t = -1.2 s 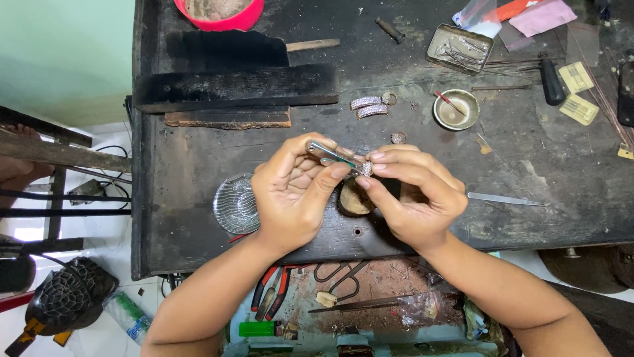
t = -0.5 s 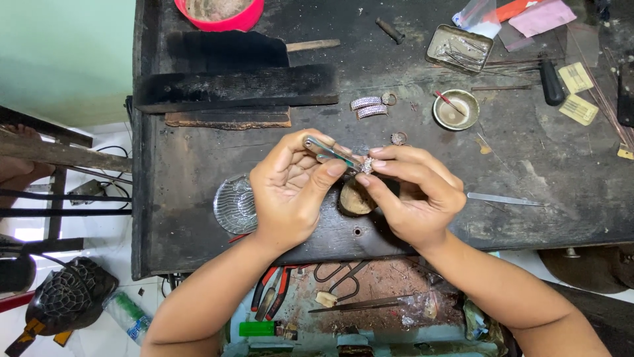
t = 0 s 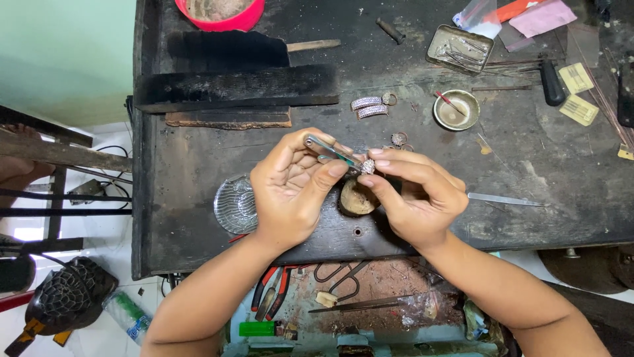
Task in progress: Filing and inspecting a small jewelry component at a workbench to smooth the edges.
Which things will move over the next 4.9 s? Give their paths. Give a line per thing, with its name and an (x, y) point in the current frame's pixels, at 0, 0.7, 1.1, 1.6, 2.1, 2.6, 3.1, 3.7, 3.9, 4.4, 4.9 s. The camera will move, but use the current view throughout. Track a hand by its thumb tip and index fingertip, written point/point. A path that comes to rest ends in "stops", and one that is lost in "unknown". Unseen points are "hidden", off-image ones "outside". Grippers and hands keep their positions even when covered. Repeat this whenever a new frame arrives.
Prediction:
right hand: (362, 175)/(379, 166) (359, 175)/(375, 170) (360, 175)/(376, 171) (365, 176)/(383, 166) (362, 176)/(378, 174) (359, 179)/(375, 178) (370, 176)/(383, 173) (366, 176)/(384, 165) (362, 177)/(383, 169) stops

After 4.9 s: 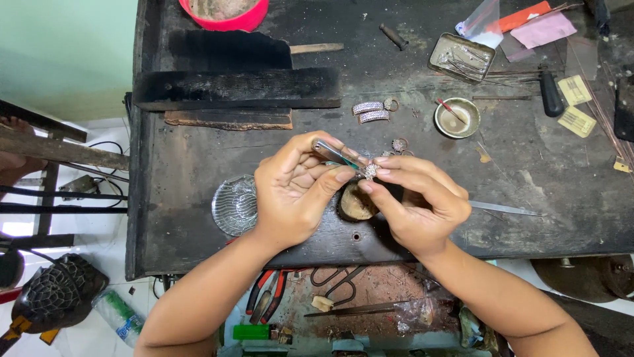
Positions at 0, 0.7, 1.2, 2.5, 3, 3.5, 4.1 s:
metal nail clipper with green inlay: (339, 157) (335, 155) (334, 154) (339, 156) (337, 159) (325, 150) (349, 168)
ring with stone cluster: (371, 172) (371, 173) (372, 169) (371, 171) (368, 173) (382, 188) (395, 208)
left hand: (346, 168)/(338, 144) (338, 159)/(332, 140) (341, 166)/(331, 140) (342, 165)/(336, 143) (337, 159)/(333, 146) (334, 159)/(328, 133) (368, 184)/(352, 135)
right hand: (364, 180)/(381, 177) (362, 182)/(383, 164) (364, 181)/(384, 168) (362, 179)/(378, 176) (360, 179)/(373, 177) (380, 196)/(400, 178) (405, 220)/(408, 196)

